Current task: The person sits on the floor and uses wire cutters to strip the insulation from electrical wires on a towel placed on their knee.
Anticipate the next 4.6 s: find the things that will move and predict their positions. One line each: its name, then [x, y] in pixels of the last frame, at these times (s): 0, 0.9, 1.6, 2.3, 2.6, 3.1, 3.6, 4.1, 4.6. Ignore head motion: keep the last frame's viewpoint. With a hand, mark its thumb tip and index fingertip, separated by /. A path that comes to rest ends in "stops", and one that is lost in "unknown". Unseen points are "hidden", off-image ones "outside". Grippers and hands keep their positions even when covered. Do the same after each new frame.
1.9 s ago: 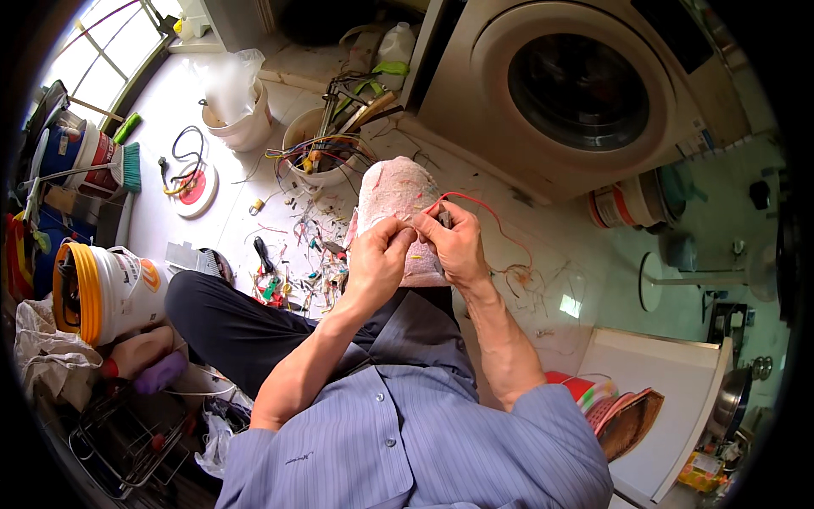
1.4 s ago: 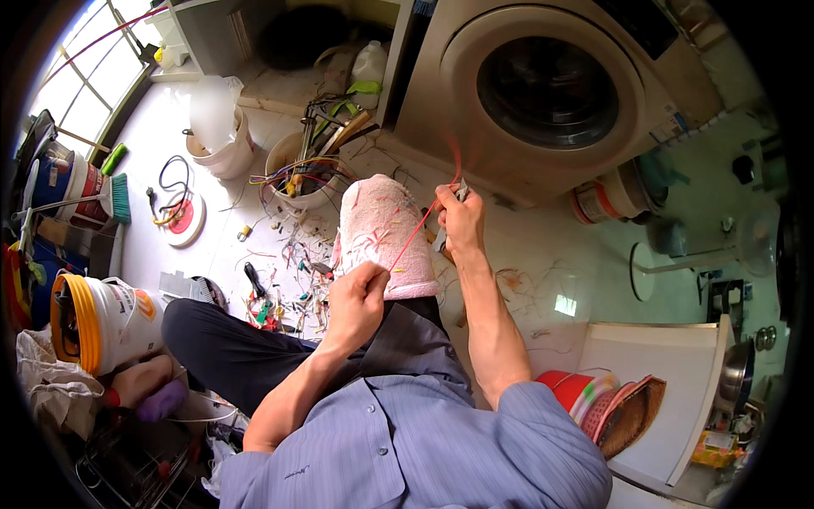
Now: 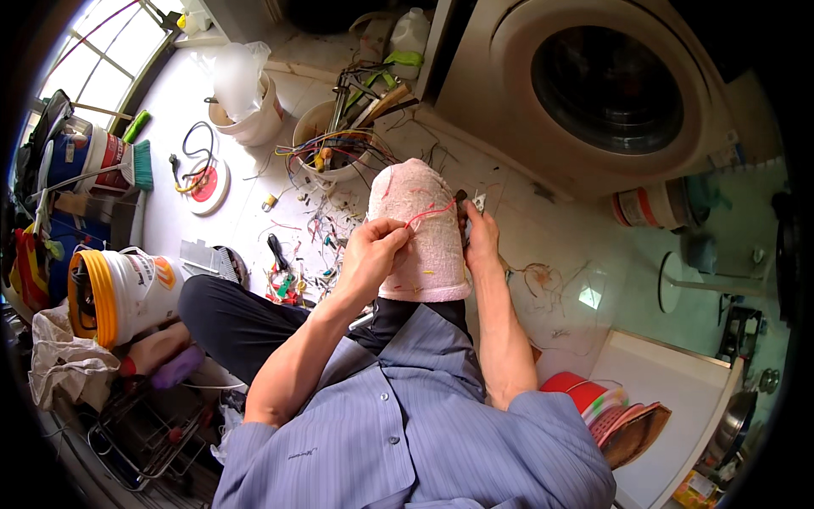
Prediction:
utility knife: [474, 211] [426, 223] [428, 223] [430, 222] [430, 222] [438, 215] [452, 213] [473, 225] [468, 230]
thin red wire: [432, 210] [438, 192] [432, 199] [425, 217] [412, 237] [382, 281] [328, 381] [372, 168] [415, 223]
left hand: [407, 229]/[412, 236] [403, 221]/[401, 222] [392, 251]/[391, 250] [373, 302]/[371, 303] [355, 328]/[353, 329] [321, 368]/[320, 370] [244, 392]/[245, 394] [300, 265]/[304, 265] [366, 275]/[365, 281]
right hand: [471, 197]/[464, 201] [431, 238]/[429, 216] [434, 238]/[431, 215] [437, 237]/[434, 216] [438, 237]/[434, 216] [444, 231]/[442, 209] [454, 225]/[454, 205] [476, 229]/[471, 215] [467, 239]/[471, 219]

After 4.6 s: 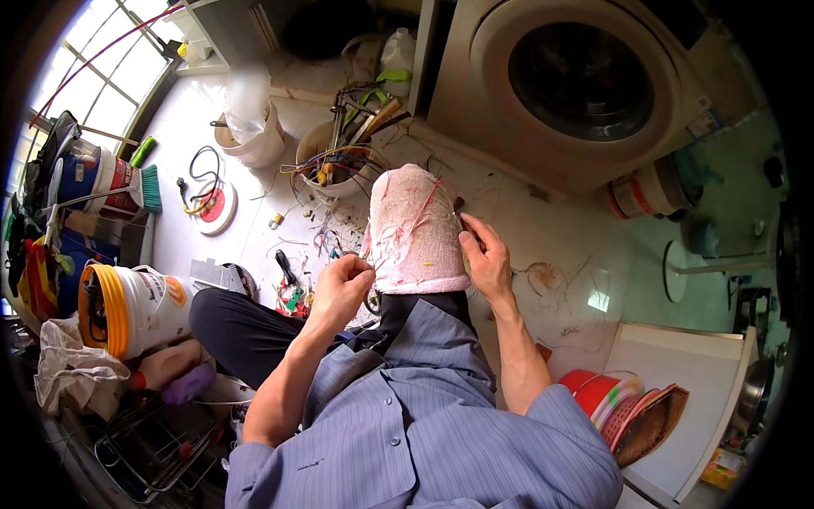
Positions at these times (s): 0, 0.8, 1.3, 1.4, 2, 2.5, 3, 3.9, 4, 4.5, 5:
utility knife: [463, 225] [427, 210] [428, 211] [429, 211] [427, 213] [423, 214] [423, 215] [428, 210] [429, 210] [429, 211] [458, 207]
thin red wire: [413, 223] [420, 203] [427, 186] [427, 187] [430, 194] [428, 193] [413, 215] [406, 229] [408, 229] [412, 217] [414, 204]
left hand: [370, 274]/[370, 279] [388, 268]/[378, 250] [412, 227]/[407, 226] [412, 229]/[407, 226] [403, 236]/[396, 233] [402, 233]/[401, 239] [387, 257]/[385, 266] [374, 301]/[364, 280] [387, 293]/[375, 266] [405, 255]/[402, 253] [401, 241]/[398, 243]
right hand: [463, 233]/[466, 215] [433, 226]/[433, 206] [432, 226]/[433, 205] [437, 224]/[436, 204] [435, 228]/[433, 207] [430, 228]/[427, 207] [430, 229]/[427, 208] [436, 224]/[434, 204] [435, 224]/[434, 205] [436, 224]/[435, 205] [457, 208]/[457, 194]

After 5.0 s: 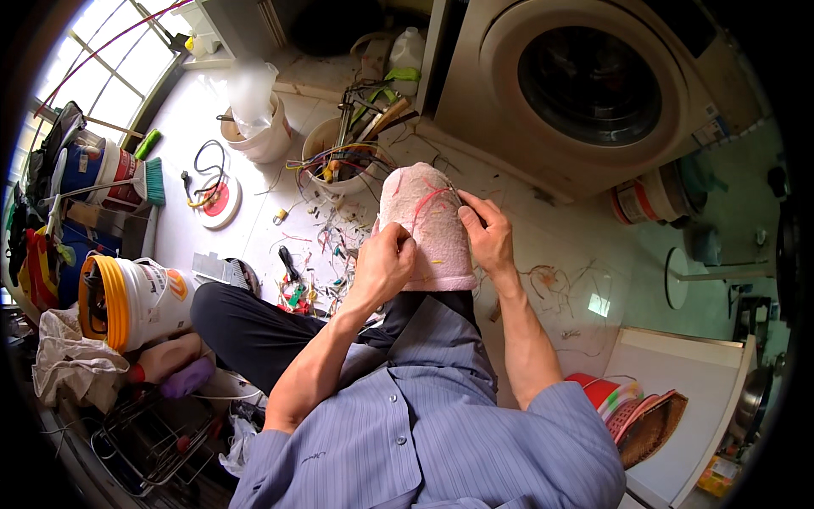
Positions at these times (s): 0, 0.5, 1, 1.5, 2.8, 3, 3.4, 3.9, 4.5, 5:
utility knife: [466, 207] [446, 213] [430, 225] [438, 218] [432, 228] [427, 225] stops
left hand: [408, 240]/[405, 242] [412, 231]/[410, 235] [412, 232]/[407, 233] [399, 252]/[398, 257] [410, 233]/[407, 245] [410, 228]/[412, 242] [409, 227]/[409, 240] [408, 232]/[404, 242] [404, 238]/[400, 245] [407, 242]/[407, 252]
right hand: [464, 209]/[464, 195] [452, 229]/[452, 208] [437, 238]/[433, 218] [446, 233]/[442, 213] [442, 244]/[437, 222] [438, 237]/[432, 217] [442, 237]/[434, 219] [436, 241]/[430, 222] [440, 238]/[434, 218] [435, 241]/[429, 223]

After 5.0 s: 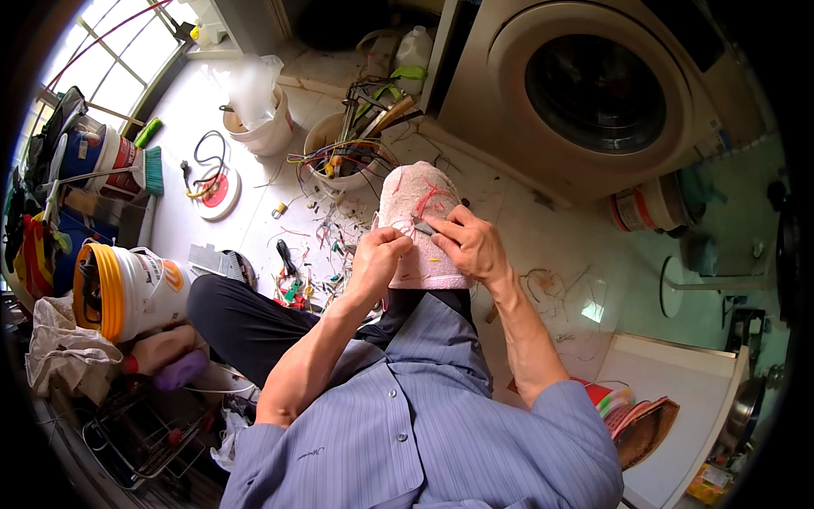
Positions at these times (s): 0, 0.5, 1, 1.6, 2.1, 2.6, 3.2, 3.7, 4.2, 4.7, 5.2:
utility knife: [426, 228] [432, 223] [436, 222] [450, 215] [422, 241] [423, 238] [424, 234] [425, 235] [426, 235] [463, 231] [396, 214]
thin red wire: [422, 204] [422, 211] [416, 224] [424, 212] [424, 213] [423, 212] [421, 211] [419, 221] [418, 223] [394, 249] [375, 245]
left hand: [407, 240]/[408, 250] [400, 269]/[398, 278] [404, 253]/[414, 267] [409, 235]/[408, 234] [408, 246]/[405, 246] [409, 247]/[411, 251] [412, 250]/[415, 256] [403, 261]/[403, 268] [393, 272]/[393, 276] [380, 277]/[381, 285] [371, 276]/[374, 283]
right hand: [436, 240]/[430, 222] [440, 236]/[438, 217] [443, 235]/[441, 215] [454, 231]/[454, 210] [437, 255]/[431, 234] [432, 251]/[427, 231] [436, 245]/[429, 227] unknown

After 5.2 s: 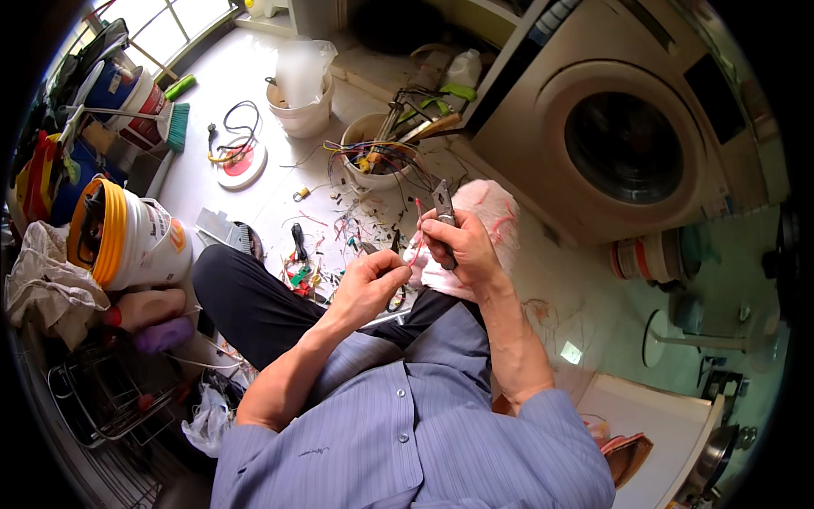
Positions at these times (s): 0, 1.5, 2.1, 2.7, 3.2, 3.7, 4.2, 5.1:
utility knife: [445, 216] [424, 173] [419, 185] [410, 193] [430, 173] [468, 157] [398, 195] [406, 197]
thin red wire: [418, 242] [393, 196] [383, 193] [384, 203] [398, 190] [370, 209] stops
left hand: [409, 270]/[408, 278] [384, 202]/[386, 206] [379, 193]/[383, 197] [385, 208]/[385, 213] [370, 185]/[379, 187] [350, 179]/[357, 191] [346, 177]/[357, 184] [352, 178]/[361, 182]
right hand: [428, 221]/[424, 225] [404, 178]/[401, 182] [392, 191]/[391, 193] [388, 201]/[388, 204] [411, 181]/[412, 187] [448, 153]/[445, 164] [377, 207]/[380, 202] [382, 207]/[381, 210]

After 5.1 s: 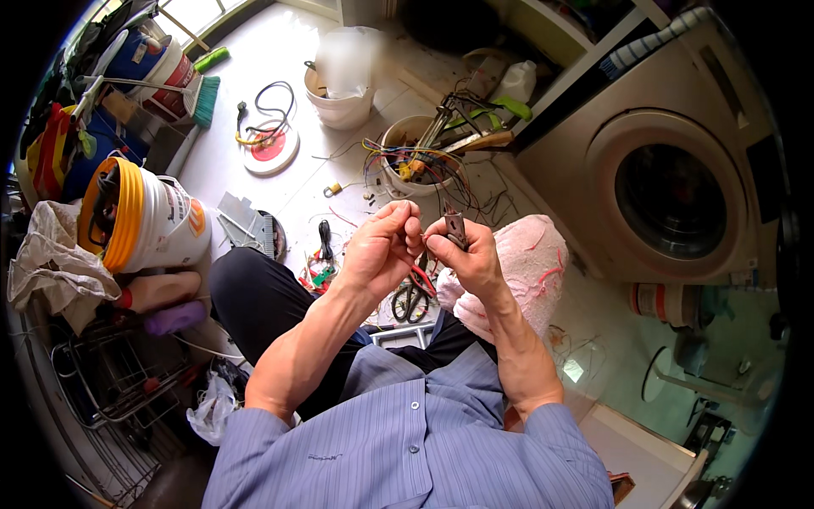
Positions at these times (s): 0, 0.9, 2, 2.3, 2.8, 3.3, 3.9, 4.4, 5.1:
utility knife: [457, 233] [433, 242] [438, 241] [444, 235] [448, 233] [481, 227] [484, 222] [487, 228] [528, 237]
thin red wire: [424, 241] [416, 236] [421, 231] [421, 231] [417, 238] [430, 227] [442, 233] [453, 226] [495, 242]
left hand: [400, 202]/[409, 209] [409, 215]/[412, 219] [408, 214]/[414, 223] [409, 213]/[412, 224] [384, 199]/[396, 211] [397, 200]/[404, 203] [428, 247]/[428, 243] [445, 242]/[452, 241] [491, 251]/[492, 254]
right hand: [429, 240]/[428, 241] [430, 243]/[426, 236] [428, 241]/[428, 239] [428, 240]/[429, 237] [424, 251]/[421, 246] [454, 235]/[458, 230] [457, 232]/[461, 225] [467, 228]/[480, 218] [506, 238]/[505, 245]

